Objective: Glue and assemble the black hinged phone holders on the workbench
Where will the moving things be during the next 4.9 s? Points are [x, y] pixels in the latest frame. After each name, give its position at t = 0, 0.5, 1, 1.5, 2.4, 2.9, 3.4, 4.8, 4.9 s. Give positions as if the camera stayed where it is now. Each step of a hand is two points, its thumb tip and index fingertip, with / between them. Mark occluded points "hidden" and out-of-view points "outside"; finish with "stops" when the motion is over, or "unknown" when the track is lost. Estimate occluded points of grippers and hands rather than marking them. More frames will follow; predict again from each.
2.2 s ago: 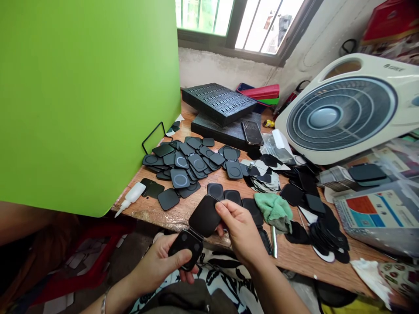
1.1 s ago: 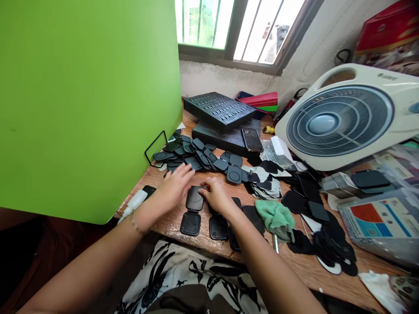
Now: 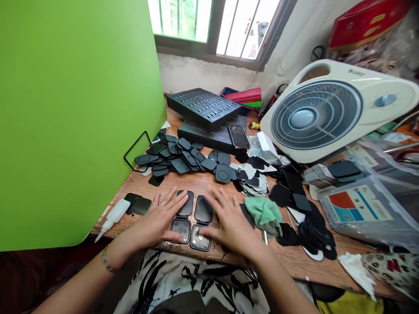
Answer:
black hinged phone holder: hidden [218, 174] [200, 215] [166, 225] [162, 209] stops
green cloth: [264, 214] [264, 214] [264, 214] [264, 214] [264, 214] [264, 214] [280, 212] [292, 207] [292, 207]
pale green pen-like tool: [265, 236] [265, 236] [265, 236] [265, 236] [265, 236] [265, 236] [265, 236] [314, 260] [316, 264]
left hand: [184, 237]/[189, 195] [191, 203]/[189, 183] [198, 218]/[196, 219] [161, 237]/[166, 236] [164, 227]/[169, 208] [234, 245]/[234, 207] [254, 270]/[261, 240] [267, 233]/[267, 204] [260, 239]/[261, 208]
right hand: [204, 224]/[206, 191] [241, 171]/[235, 167] [226, 216]/[222, 207] [176, 197]/[177, 203] [224, 172]/[219, 166] [248, 252]/[254, 237] [289, 208]/[285, 202] [319, 243]/[302, 241] [321, 259]/[314, 252]

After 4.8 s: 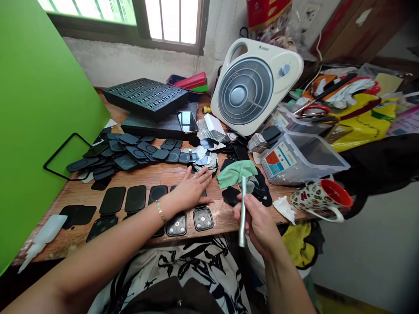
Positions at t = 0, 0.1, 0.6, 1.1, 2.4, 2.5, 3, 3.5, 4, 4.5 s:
pale green pen-like tool: [243, 211] [242, 213] [219, 200] [223, 204] [244, 210] [234, 209] [232, 211] [245, 207] [195, 206] [189, 207]
left hand: [214, 202]/[214, 178] [208, 210]/[208, 183] [202, 233]/[203, 198] [204, 231]/[203, 199] [202, 227]/[203, 196] [201, 226]/[203, 196] [204, 226]/[203, 195] [208, 237]/[203, 194] [174, 240]/[179, 199] [175, 237]/[178, 198]
right hand: [244, 196]/[237, 199] [242, 208]/[243, 205] [210, 209]/[208, 204] [207, 216]/[207, 218] [212, 213]/[211, 216] [212, 215]/[210, 216] [207, 220]/[206, 222] [213, 217]/[212, 219] [180, 214]/[179, 214] [171, 217]/[170, 217]

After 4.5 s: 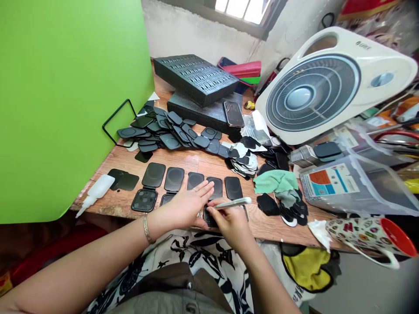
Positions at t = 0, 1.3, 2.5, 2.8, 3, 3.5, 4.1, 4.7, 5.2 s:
pale green pen-like tool: [230, 203] [243, 221] [262, 208] [212, 197] [211, 192] [199, 196] [210, 200] [203, 198] [209, 214]
left hand: [211, 227]/[217, 191] [210, 227]/[217, 192] [199, 225]/[209, 182] [188, 219]/[196, 188] stops
right hand: [213, 208]/[210, 207] [225, 222]/[222, 225] [232, 211]/[230, 210] [199, 203]/[196, 203] [197, 204]/[197, 207] [186, 199]/[183, 201] [196, 201]/[195, 203] [190, 215]/[191, 219] [195, 219]/[195, 223]

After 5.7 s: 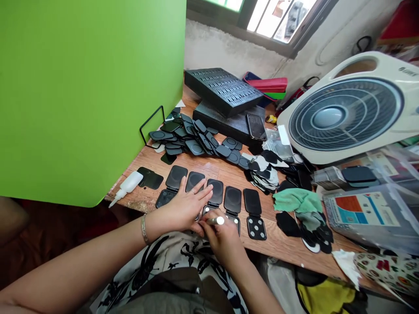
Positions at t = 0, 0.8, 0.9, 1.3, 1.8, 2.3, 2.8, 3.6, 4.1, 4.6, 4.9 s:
pale green pen-like tool: [213, 221] [212, 196] [206, 196] [198, 195] [201, 193] [208, 198] [197, 201] [220, 205] [191, 202] [228, 196] [183, 188]
left hand: [203, 231]/[213, 195] [184, 217]/[194, 187] stops
right hand: [203, 220]/[201, 223] [196, 200]/[194, 200] [195, 201]/[194, 201] [186, 200]/[184, 202] [186, 200]/[185, 202] [191, 205]/[191, 208] [188, 206]/[187, 210] [199, 213]/[201, 215] [180, 215]/[180, 219] [207, 202]/[206, 197] [171, 193]/[169, 194]

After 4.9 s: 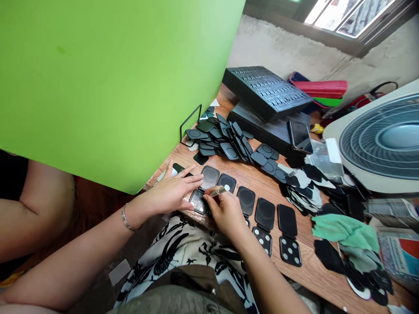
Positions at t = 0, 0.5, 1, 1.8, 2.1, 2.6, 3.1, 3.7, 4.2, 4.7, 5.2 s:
pale green pen-like tool: [218, 191] [226, 190] [218, 191] [213, 191] [219, 189] [204, 187] [212, 189] [223, 201] [220, 206] [211, 196] [209, 195]
right hand: [206, 194]/[203, 195] [209, 195]/[208, 196] [205, 200]/[205, 203] [201, 204]/[201, 209] [205, 193]/[203, 194] [197, 195]/[197, 198] [201, 197]/[200, 201] [206, 208]/[205, 211] [210, 214]/[210, 219] [202, 197]/[200, 200] [198, 200]/[196, 203]

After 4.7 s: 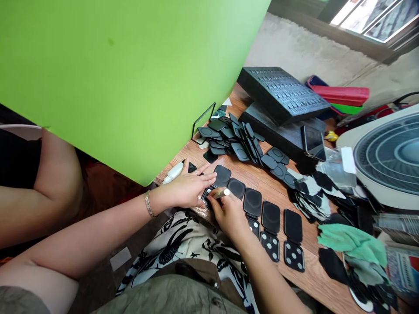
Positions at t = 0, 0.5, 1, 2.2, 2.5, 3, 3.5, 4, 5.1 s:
pale green pen-like tool: [220, 194] [219, 194] [229, 198] outside outside outside outside outside outside
left hand: [205, 202]/[219, 182] [205, 206]/[220, 182] [204, 211]/[219, 181] [304, 279]/[314, 258] [296, 268]/[311, 259] [291, 273]/[313, 263] [268, 262]/[287, 253] [263, 256]/[279, 248] outside
right hand: [211, 195]/[208, 197] [207, 198]/[206, 200] [216, 208]/[215, 212] [347, 308]/[335, 297] outside/[343, 304] outside outside [355, 286]/[346, 277] [390, 312]/[390, 294]

